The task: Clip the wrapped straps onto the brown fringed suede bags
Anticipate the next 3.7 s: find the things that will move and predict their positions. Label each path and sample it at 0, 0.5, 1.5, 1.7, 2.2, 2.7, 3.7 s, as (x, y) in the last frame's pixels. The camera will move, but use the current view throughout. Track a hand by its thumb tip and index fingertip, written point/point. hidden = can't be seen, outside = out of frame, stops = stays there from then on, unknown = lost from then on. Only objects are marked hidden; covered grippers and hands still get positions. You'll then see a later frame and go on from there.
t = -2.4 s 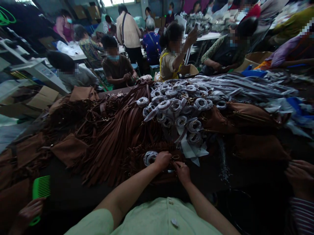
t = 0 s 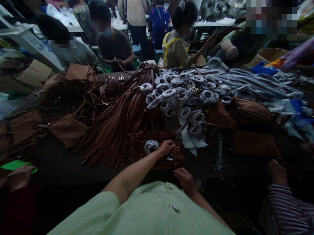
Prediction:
left hand: (175, 146)/(175, 146) (176, 149)/(177, 148) (176, 149)/(177, 148) (176, 149)/(176, 148) (175, 150)/(177, 149) (175, 150)/(175, 148) (149, 148)/(153, 144)
right hand: (176, 175)/(174, 171) (179, 150)/(180, 149) (176, 149)/(176, 149) stops

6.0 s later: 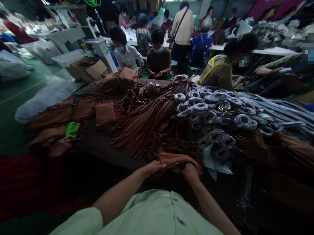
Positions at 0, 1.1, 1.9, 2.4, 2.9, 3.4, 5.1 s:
brown fringed suede bag: (176, 157) (180, 159) (205, 148) (186, 154) (176, 156) (177, 155) (181, 160)
left hand: (168, 166)/(163, 171) (165, 159)/(160, 163) (218, 132)/(225, 139) (176, 152)/(176, 151) (158, 158)/(156, 158) (157, 158)/(156, 157) (162, 162)/(156, 155)
right hand: (185, 167)/(184, 165) (208, 177)/(208, 181) (225, 158)/(221, 145) (208, 159)/(204, 153) (195, 169)/(195, 163) (195, 167)/(195, 169) (197, 176)/(197, 174)

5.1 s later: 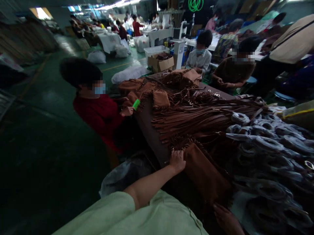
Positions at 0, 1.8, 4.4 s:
left hand: (186, 161)/(183, 152) (185, 176)/(186, 170) (175, 134)/(174, 126)

